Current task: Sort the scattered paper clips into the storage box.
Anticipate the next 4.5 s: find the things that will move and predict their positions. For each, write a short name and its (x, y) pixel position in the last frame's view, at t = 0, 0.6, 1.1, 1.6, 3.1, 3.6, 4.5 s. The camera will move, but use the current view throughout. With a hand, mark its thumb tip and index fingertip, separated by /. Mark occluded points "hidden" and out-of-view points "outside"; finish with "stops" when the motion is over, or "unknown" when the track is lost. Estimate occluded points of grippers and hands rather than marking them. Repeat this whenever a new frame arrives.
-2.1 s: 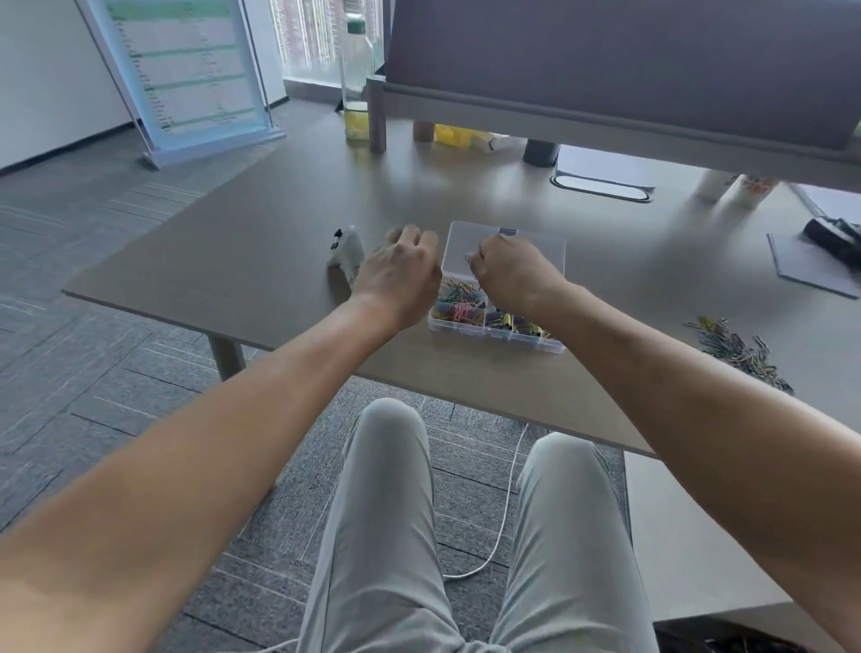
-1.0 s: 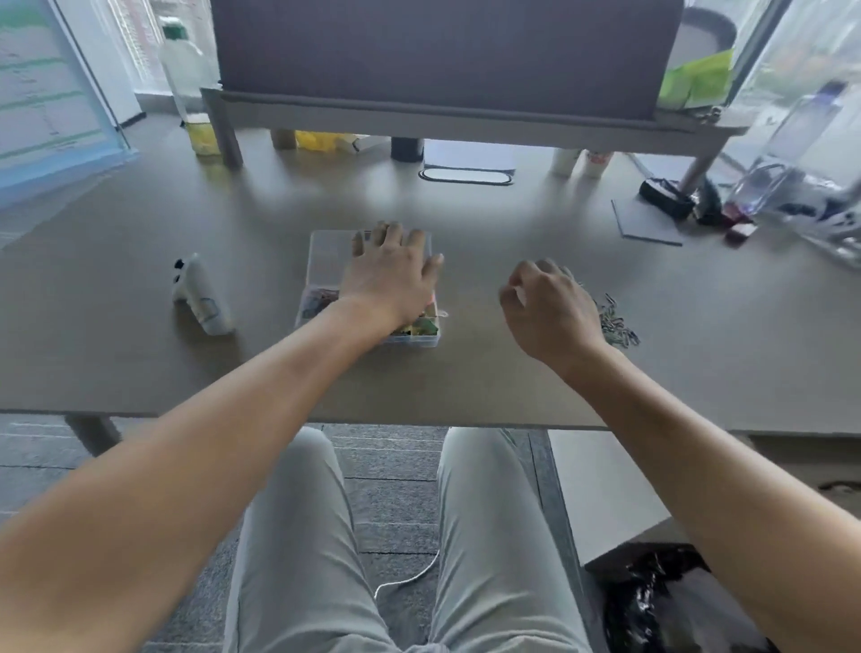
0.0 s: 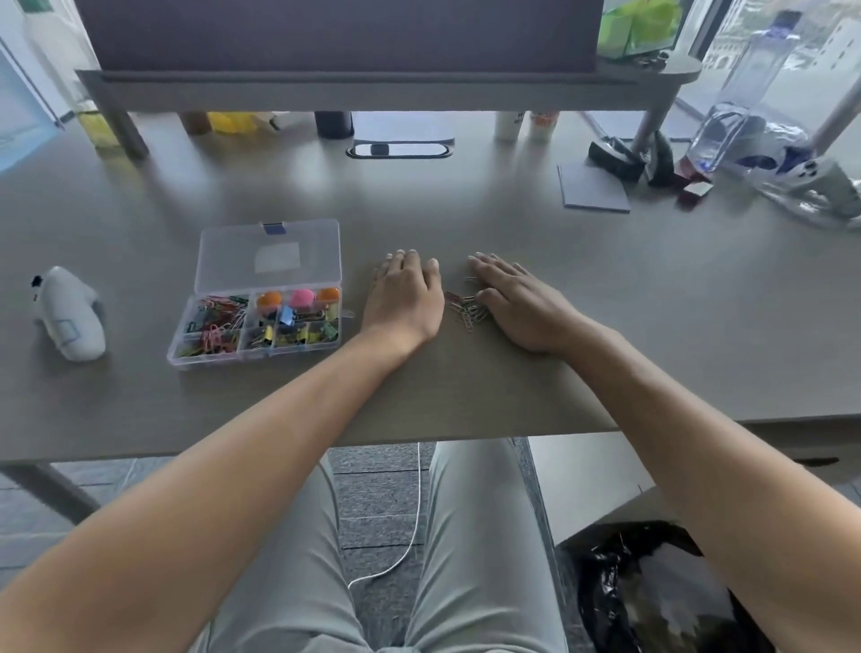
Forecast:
pile of colored paper clips: (464, 307) (519, 313) (512, 304) (488, 290) (558, 302) (559, 297) (505, 305)
handful of colored paper clips: hidden hidden hidden hidden (604, 307) (597, 310) (528, 293)
left hand: (427, 262)/(408, 256) (533, 305)/(481, 262) (449, 245)/(443, 276) (450, 256)/(440, 287) (561, 296)/(529, 283) (551, 278)/(522, 286) (469, 238)/(441, 269)
right hand: (483, 289)/(472, 257) (618, 289)/(590, 288) (484, 314)/(545, 296) (497, 290)/(519, 295) (607, 275)/(601, 295) (599, 278)/(594, 300) (526, 266)/(524, 289)

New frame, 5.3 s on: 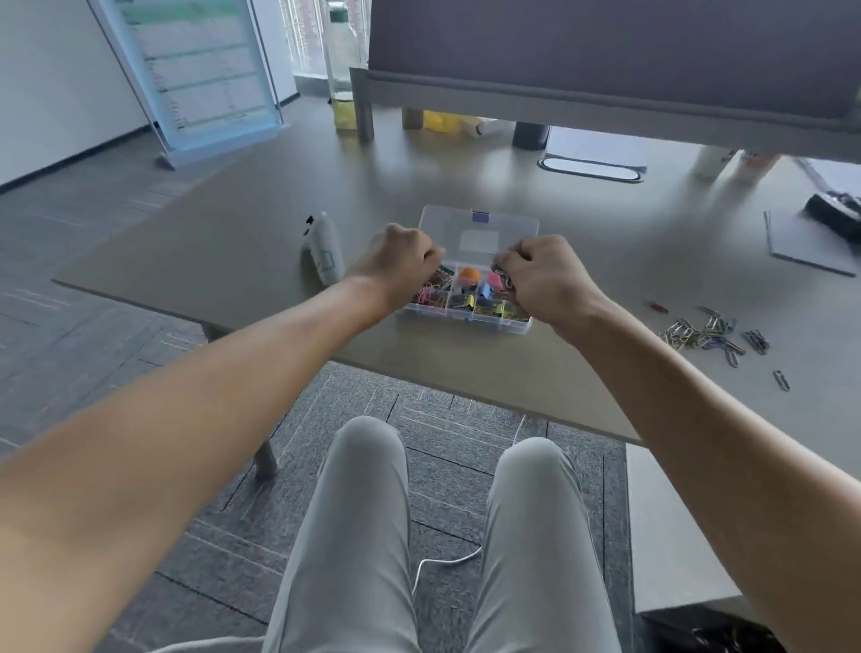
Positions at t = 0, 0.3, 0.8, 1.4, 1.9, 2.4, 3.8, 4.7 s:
pile of colored paper clips: (710, 335) (710, 335) (710, 335) (710, 335) (710, 335) (710, 335) (692, 332) (711, 357)
handful of colored paper clips: (502, 279) (512, 277) (490, 269) (451, 251) (428, 263) (433, 279) hidden hidden
left hand: (433, 244)/(410, 274) (444, 260)/(422, 281) (414, 237)/(400, 258) (379, 255)/(383, 264) (377, 266)/(383, 266) (389, 262)/(386, 249) (620, 280)/(608, 284) (749, 341)/(666, 326)
right hand: (502, 253)/(502, 280) (508, 250)/(510, 278) (488, 244)/(496, 271) (451, 228)/(459, 258) (431, 237)/(443, 259) (431, 243)/(434, 256) (691, 321)/(745, 294) (851, 376)/(826, 377)

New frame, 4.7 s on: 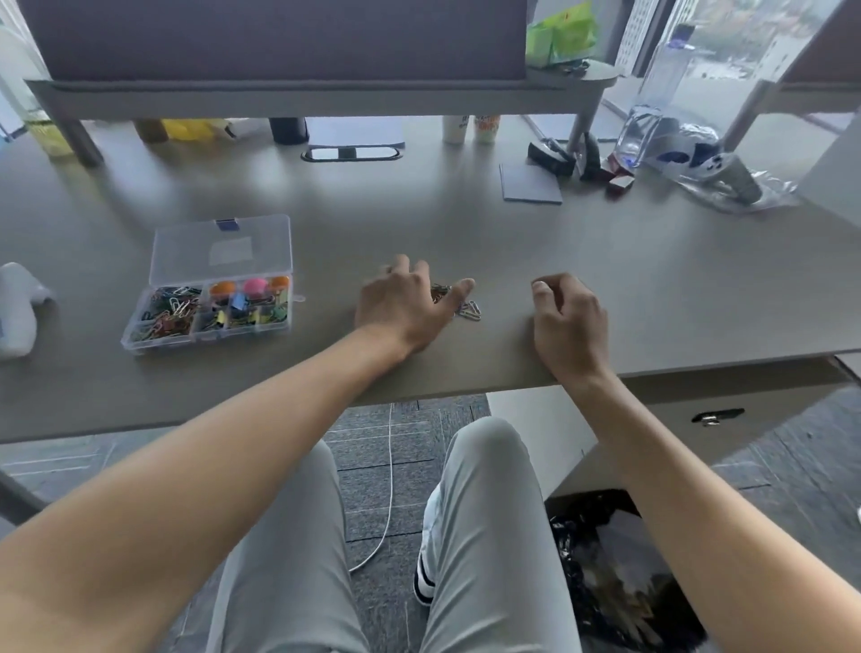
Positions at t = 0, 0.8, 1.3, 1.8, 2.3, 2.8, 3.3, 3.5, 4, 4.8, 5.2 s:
pile of colored paper clips: (455, 302) (457, 294) (459, 290) (433, 286) (432, 304) (423, 292) (440, 307) (438, 311) (422, 291) (443, 309) (443, 309)
left hand: (467, 280)/(418, 285) (475, 260)/(458, 274) (434, 236)/(419, 261) (356, 249)/(340, 277) (354, 267)/(333, 294) (357, 263)/(334, 291) (371, 266)/(350, 292) (372, 266)/(353, 294) (355, 266)/(332, 295) (347, 267)/(325, 299) (199, 256)/(183, 293)
right hand: (542, 286)/(533, 291) (527, 298)/(524, 307) (450, 299)/(507, 295) (405, 287)/(446, 277) (407, 322)/(470, 302) (405, 305)/(419, 264) (446, 319)/(500, 308) (406, 312)/(481, 303) (437, 283)/(443, 285) (455, 269)/(454, 278) (306, 265)/(298, 278)

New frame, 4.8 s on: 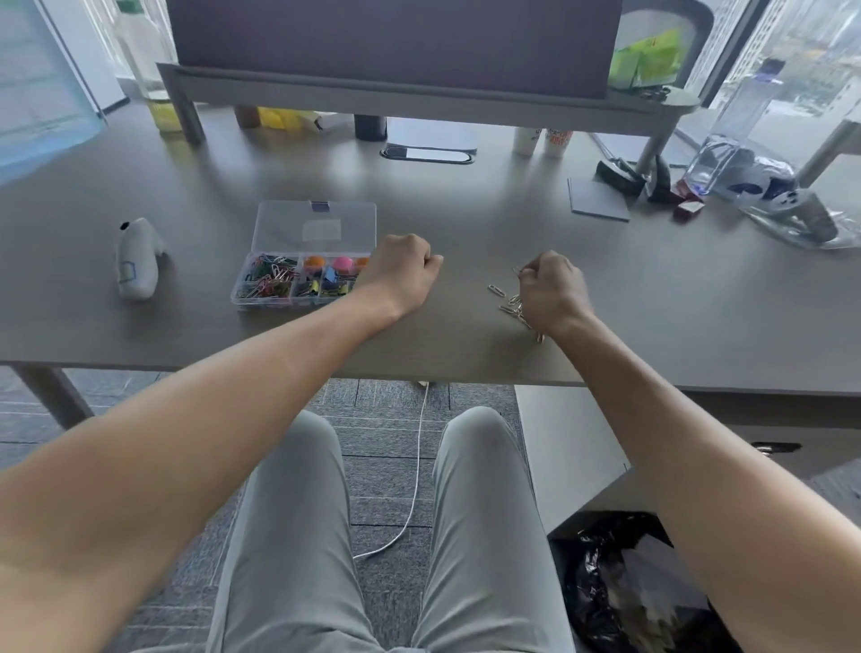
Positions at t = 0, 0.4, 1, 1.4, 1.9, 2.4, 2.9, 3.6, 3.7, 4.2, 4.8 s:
left hand: (435, 254)/(412, 281) (310, 228)/(294, 259) (289, 246)/(266, 269) (288, 252)/(266, 271) (290, 253)/(267, 271) (269, 219)/(258, 255) (259, 189)/(272, 236) (189, 204)/(199, 224) (189, 211)/(200, 233) (233, 237)/(227, 251) (479, 277)/(467, 258)
right hand: (532, 268)/(528, 278) (398, 248)/(391, 259) (337, 233)/(331, 247) (347, 236)/(354, 253) (341, 237)/(337, 256) (321, 223)/(326, 243) (348, 231)/(357, 246) (281, 217)/(286, 236) (279, 230)/(281, 241) (288, 224)/(285, 237) (548, 319)/(554, 310)

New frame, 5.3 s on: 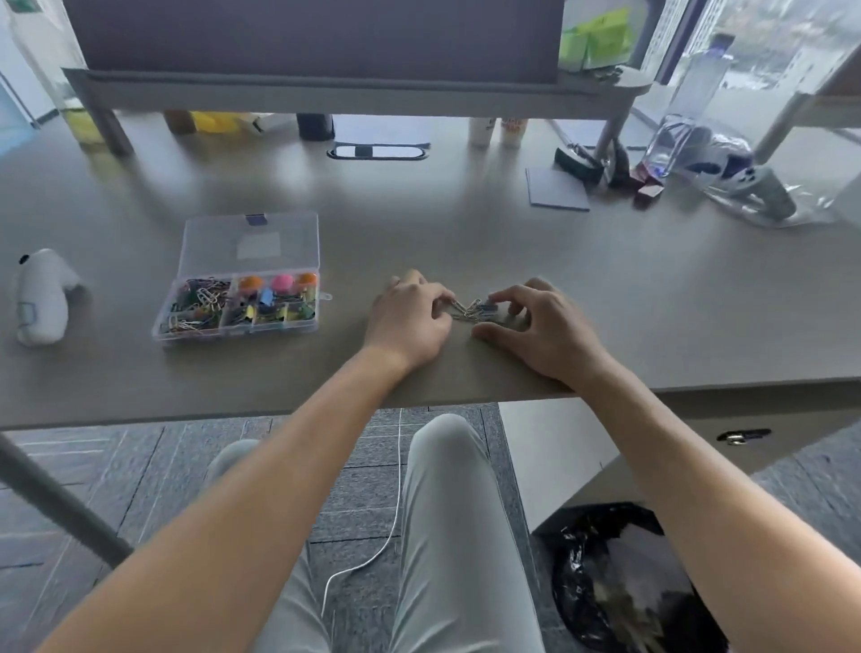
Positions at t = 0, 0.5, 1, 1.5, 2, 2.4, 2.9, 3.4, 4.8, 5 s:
small bunch of paper clips: hidden hidden hidden (492, 310) (498, 316) (497, 311) (497, 315) (488, 314) (525, 284) (528, 285)
left hand: (443, 310)/(453, 299) (467, 317)/(462, 298) (465, 309)/(461, 310) (449, 319)/(448, 324) (468, 321)/(454, 313) (461, 319)/(453, 320) (428, 321)/(444, 308) (429, 330)/(436, 309) (460, 321)/(463, 323) (456, 323)/(465, 325)
right hand: (473, 326)/(485, 302) (489, 321)/(486, 304) (490, 308)/(497, 307) (502, 304)/(507, 310) (484, 328)/(496, 294) (496, 321)/(497, 308) (495, 321)/(507, 307) (496, 313)/(504, 314) (525, 282)/(524, 304) (527, 282)/(531, 304)

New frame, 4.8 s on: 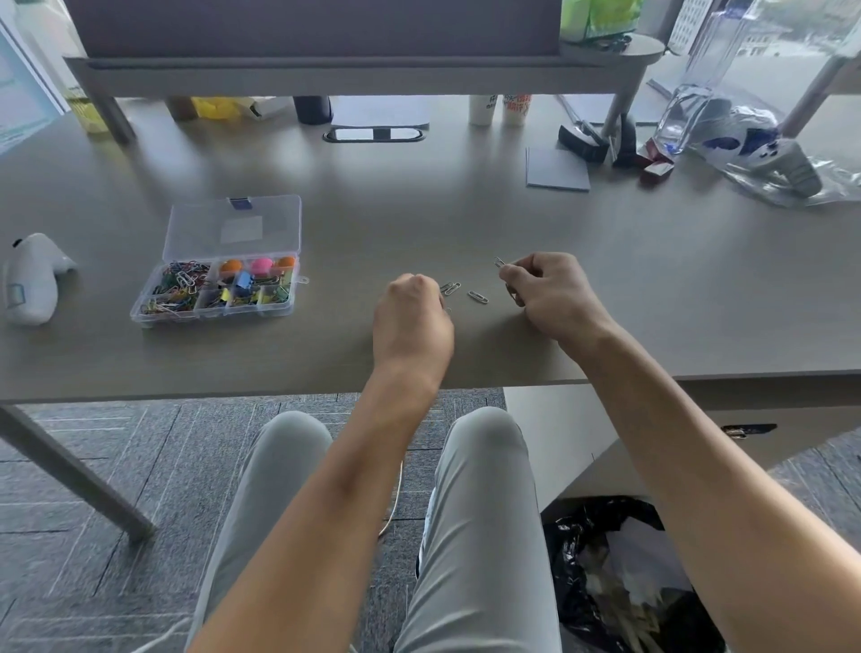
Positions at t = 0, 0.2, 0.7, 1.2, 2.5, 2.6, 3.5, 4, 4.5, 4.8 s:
small bunch of paper clips: (503, 268) (505, 269) (509, 267) (508, 265) (502, 271) (503, 269) (521, 258) hidden hidden hidden
left hand: (434, 306)/(438, 308) (430, 308)/(440, 310) (424, 274)/(444, 274) (451, 279)/(440, 277) (443, 307)/(421, 300) (442, 312)/(426, 300) (435, 291)/(422, 295) (414, 265)/(407, 296) (417, 249)/(400, 260) (415, 245)/(418, 250)
right hand: (503, 265)/(502, 288) (505, 265)/(507, 288) (509, 265)/(510, 293) (509, 264)/(506, 284) (502, 269)/(499, 289) (502, 269)/(499, 289) (522, 268)/(516, 263) (514, 243)/(530, 262) (475, 295)/(479, 293) (483, 292)/(489, 302)

